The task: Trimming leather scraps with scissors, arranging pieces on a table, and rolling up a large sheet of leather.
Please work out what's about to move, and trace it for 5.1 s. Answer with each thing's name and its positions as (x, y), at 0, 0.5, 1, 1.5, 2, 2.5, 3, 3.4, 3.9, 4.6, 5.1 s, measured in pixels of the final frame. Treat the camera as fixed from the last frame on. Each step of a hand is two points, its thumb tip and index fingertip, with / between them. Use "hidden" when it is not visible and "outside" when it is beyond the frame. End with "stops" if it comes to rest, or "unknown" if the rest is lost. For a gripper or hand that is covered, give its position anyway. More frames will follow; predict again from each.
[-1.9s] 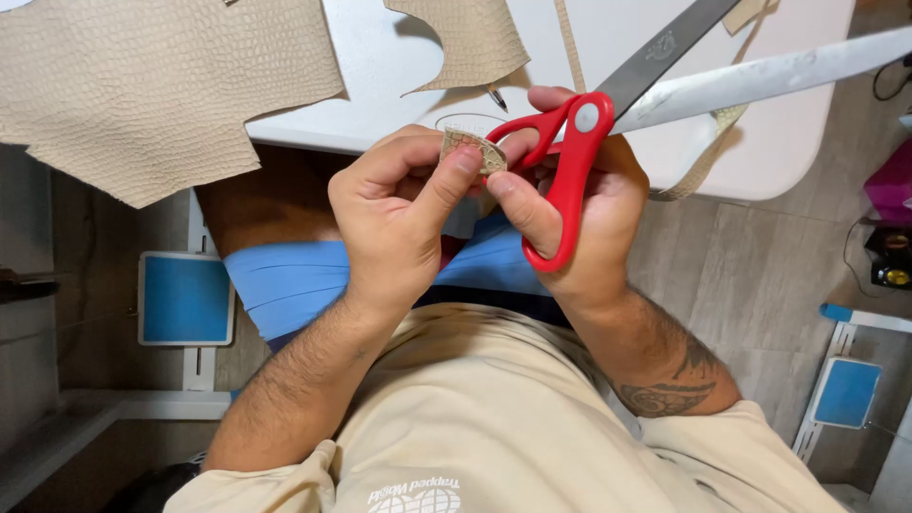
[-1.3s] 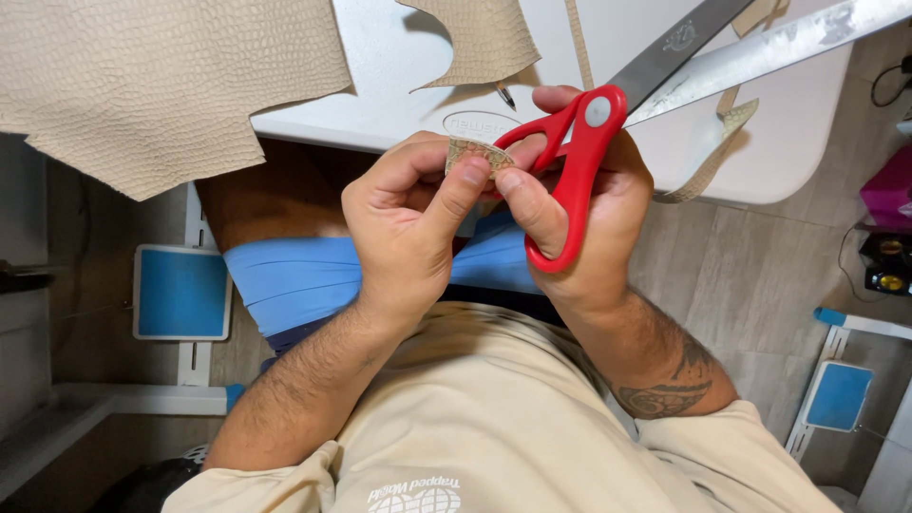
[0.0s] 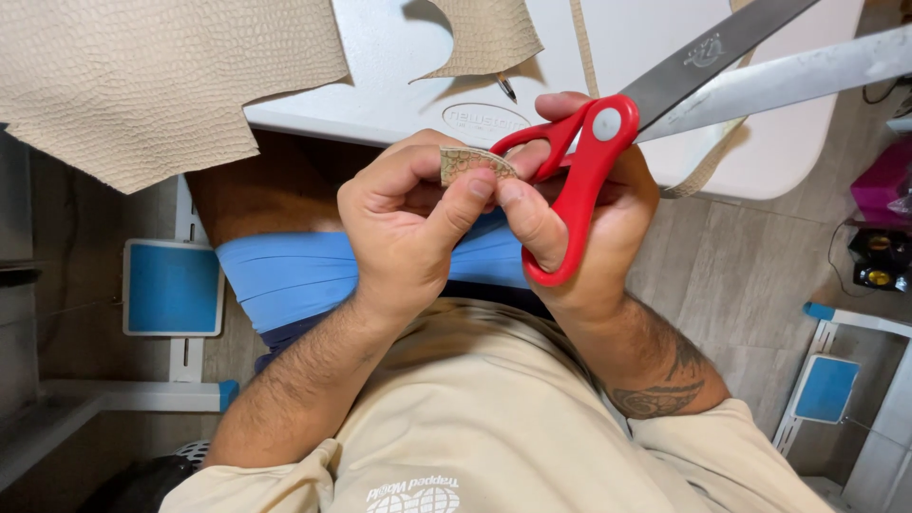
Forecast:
red-handled scissors: (607, 124) (616, 125) (602, 131) (605, 118) (604, 105) (605, 108) (517, 169) (473, 219) (481, 204) (493, 226) (499, 239)
small rounded gold leather piece: (475, 164) (477, 162) (467, 158) (469, 153) (457, 145) (457, 146) (419, 149) (429, 156) (433, 156) (427, 171) (427, 191)
left hand: (489, 173)/(486, 181) (491, 175)/(484, 179) (481, 163)/(479, 180) (481, 160)/(477, 177) (476, 158)/(475, 167) (476, 155)/(471, 164) (440, 150)/(431, 173) (450, 159)/(436, 182) (452, 157)/(441, 175) (446, 168)/(433, 199) (449, 193)/(439, 214)
right hand: (505, 180)/(537, 139) (508, 184)/(557, 110) (499, 188)/(547, 118) (501, 175)/(540, 122) (500, 163)/(540, 109) (498, 165)/(526, 131) (475, 232)/(478, 167) (464, 266)/(475, 257) (453, 247)/(476, 245) (479, 258)/(479, 231) (484, 269)/(486, 246)

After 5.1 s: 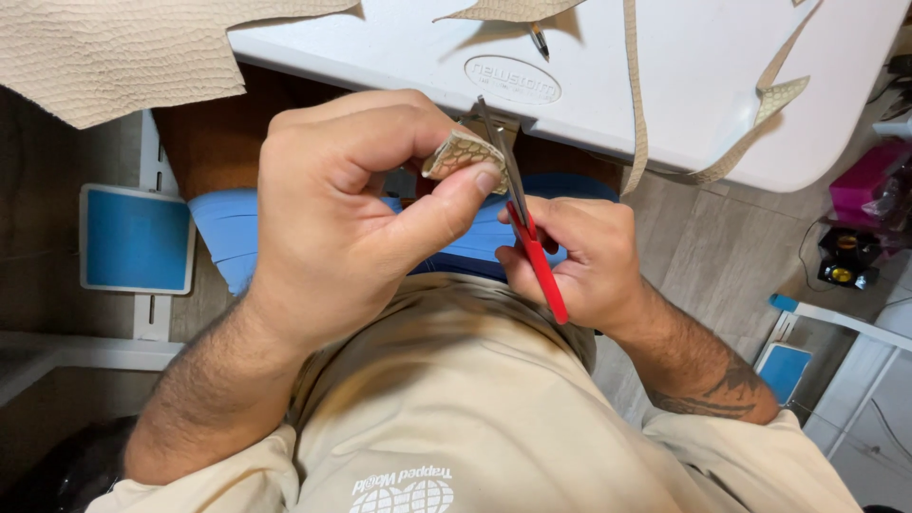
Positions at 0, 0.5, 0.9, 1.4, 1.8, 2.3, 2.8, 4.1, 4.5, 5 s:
red-handled scissors: (519, 217) (529, 216) (530, 219) (525, 219) (519, 217) (527, 221) (521, 210) (635, 144) (661, 141) (710, 89)
small rounded gold leather piece: (465, 157) (457, 198) (463, 206) (462, 216) (467, 223) (467, 221) (466, 218) (496, 196) (499, 202) (513, 156)
left hand: (491, 161)/(476, 185) (483, 194)/(454, 212) (483, 211)/(461, 214) (474, 211)/(451, 220) (477, 211)/(481, 216) (488, 221)/(464, 237) (479, 215)/(477, 223) (517, 200)/(522, 206) (515, 204)/(520, 211) (502, 156)/(502, 128)
right hand: (499, 248)/(503, 223) (525, 222)/(534, 210) (529, 234)/(538, 204) (526, 227)/(532, 202) (516, 226)/(519, 192) (529, 222)/(535, 201) (529, 214)/(528, 190) (533, 208)/(555, 125) (534, 209)/(584, 96) (578, 170)/(618, 63)

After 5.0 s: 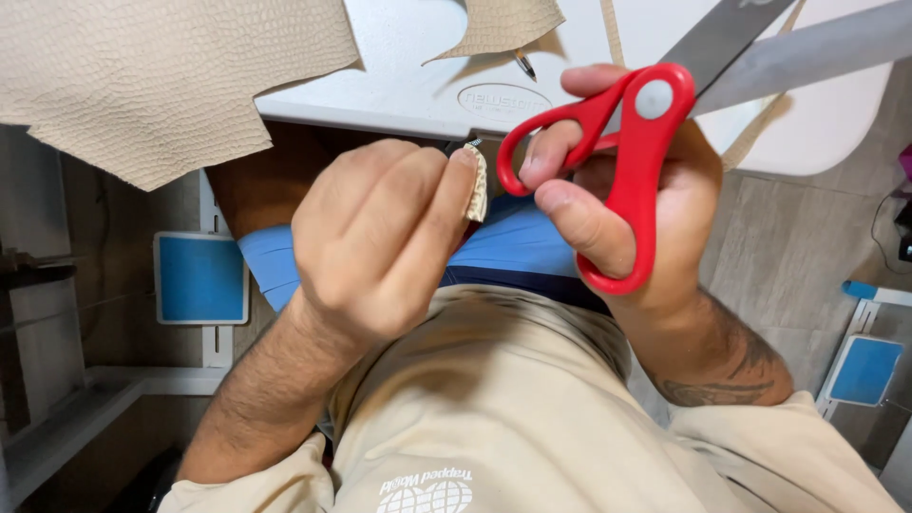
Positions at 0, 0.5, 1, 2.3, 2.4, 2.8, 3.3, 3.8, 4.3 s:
red-handled scissors: (654, 100) (583, 135) (547, 158) (569, 154) (537, 185) (530, 196) (569, 159) (555, 164) (483, 243)
small rounded gold leather piece: (475, 182) (496, 184) (477, 195) (444, 185) (445, 184) (456, 188) (470, 196) (465, 188) (439, 183)
left hand: (462, 185)/(464, 159) (506, 191)/(497, 180) (485, 204)/(476, 211) (453, 192)/(439, 198) (451, 192)/(440, 191) (461, 191)/(445, 200) (478, 213)/(468, 206) (477, 212)/(459, 181) (459, 197)/(439, 182)
right hand: (542, 186)/(574, 85) (510, 213)/(515, 132) (485, 214)/(499, 146) (509, 211)/(517, 152) (498, 244)/(498, 184) (485, 252)/(491, 193) (499, 211)/(517, 152) (489, 210)/(511, 149) (473, 283)/(461, 244)

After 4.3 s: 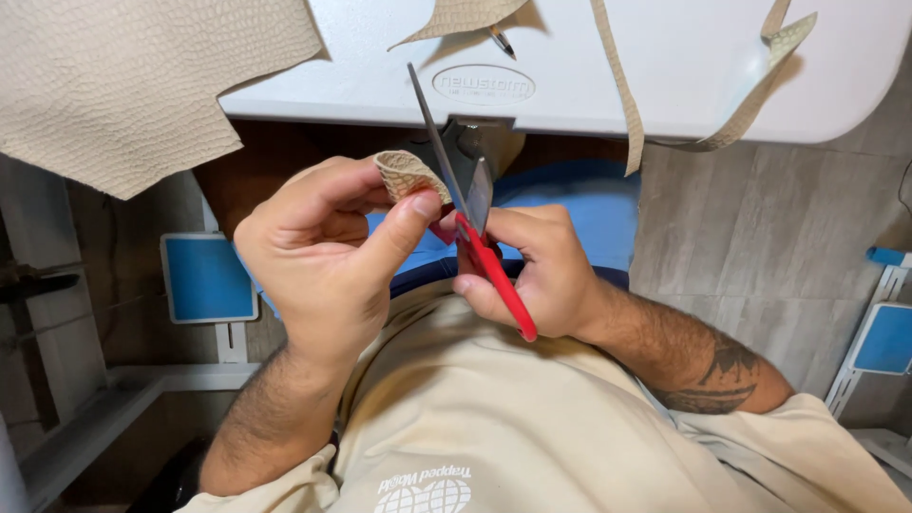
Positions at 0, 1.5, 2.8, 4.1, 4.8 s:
red-handled scissors: (469, 235) (481, 244) (486, 241) (495, 227) (547, 164)
small rounded gold leather piece: (410, 177) (417, 185) (433, 202) (430, 214) (443, 207)
left hand: (433, 190)/(410, 176) (434, 200)/(412, 183) (447, 215)/(432, 198) (447, 227)/(433, 214) (458, 227)/(440, 210)
right hand: (459, 277)/(446, 238) (470, 273)/(463, 243) (479, 271)/(470, 238) (480, 258)/(483, 232) (474, 226)/(489, 161)

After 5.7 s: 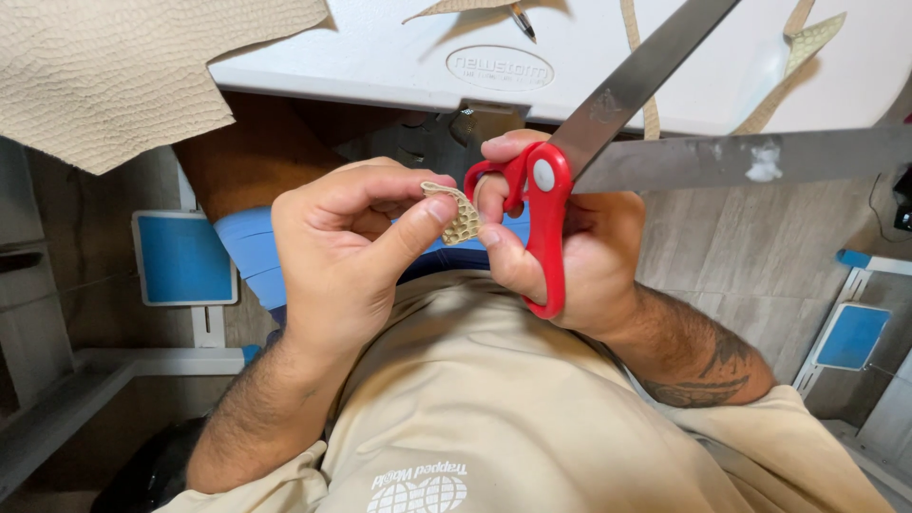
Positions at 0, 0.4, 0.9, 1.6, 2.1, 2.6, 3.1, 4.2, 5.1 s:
red-handled scissors: (544, 175) (550, 184) (490, 237) (494, 237) (497, 239) (497, 241) (505, 247) (520, 245) (616, 206)
small rounded gold leather piece: (455, 214) (458, 222) (455, 234) (452, 235) (438, 234) (434, 239) (438, 251) (453, 261) (456, 236)
left hand: (449, 200)/(443, 194) (454, 209)/(441, 212) (453, 221)/(437, 217) (452, 217)/(442, 227) (452, 241)/(423, 238) (435, 243)/(414, 239) (442, 263)/(410, 265) (448, 268)/(429, 264) (456, 237)/(453, 174)
right hand: (479, 223)/(491, 155) (483, 224)/(497, 159) (487, 278)/(475, 245) (485, 276)/(470, 234) (492, 261)/(491, 241) (502, 257)/(498, 239) (511, 255)/(513, 240) (530, 248)/(522, 233) (583, 266)/(578, 197)

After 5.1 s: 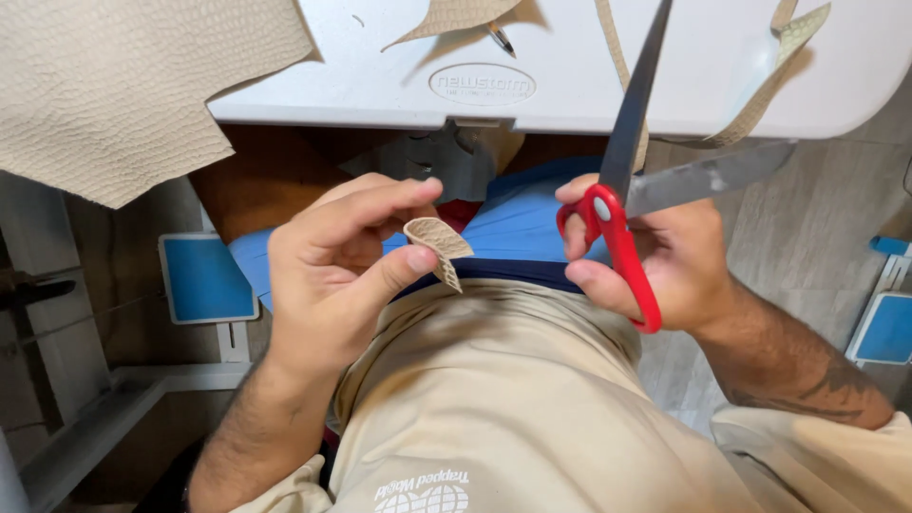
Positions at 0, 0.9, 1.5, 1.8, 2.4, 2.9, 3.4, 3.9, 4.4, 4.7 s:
red-handled scissors: (603, 209) (626, 182) (875, 20) outside outside outside stops
small rounded gold leather piece: (439, 248) (506, 216) (430, 82) outside (410, 48) outside outside outside outside outside
left hand: (438, 250)/(433, 189) (472, 210)/(488, 194) (410, 60)/(405, 71) outside (374, 57)/(374, 26) outside outside outside outside outside
right hand: (572, 270)/(566, 202) (544, 218)/(550, 206) (742, 91)/outside (818, 38)/outside outside outside outside outside outside outside

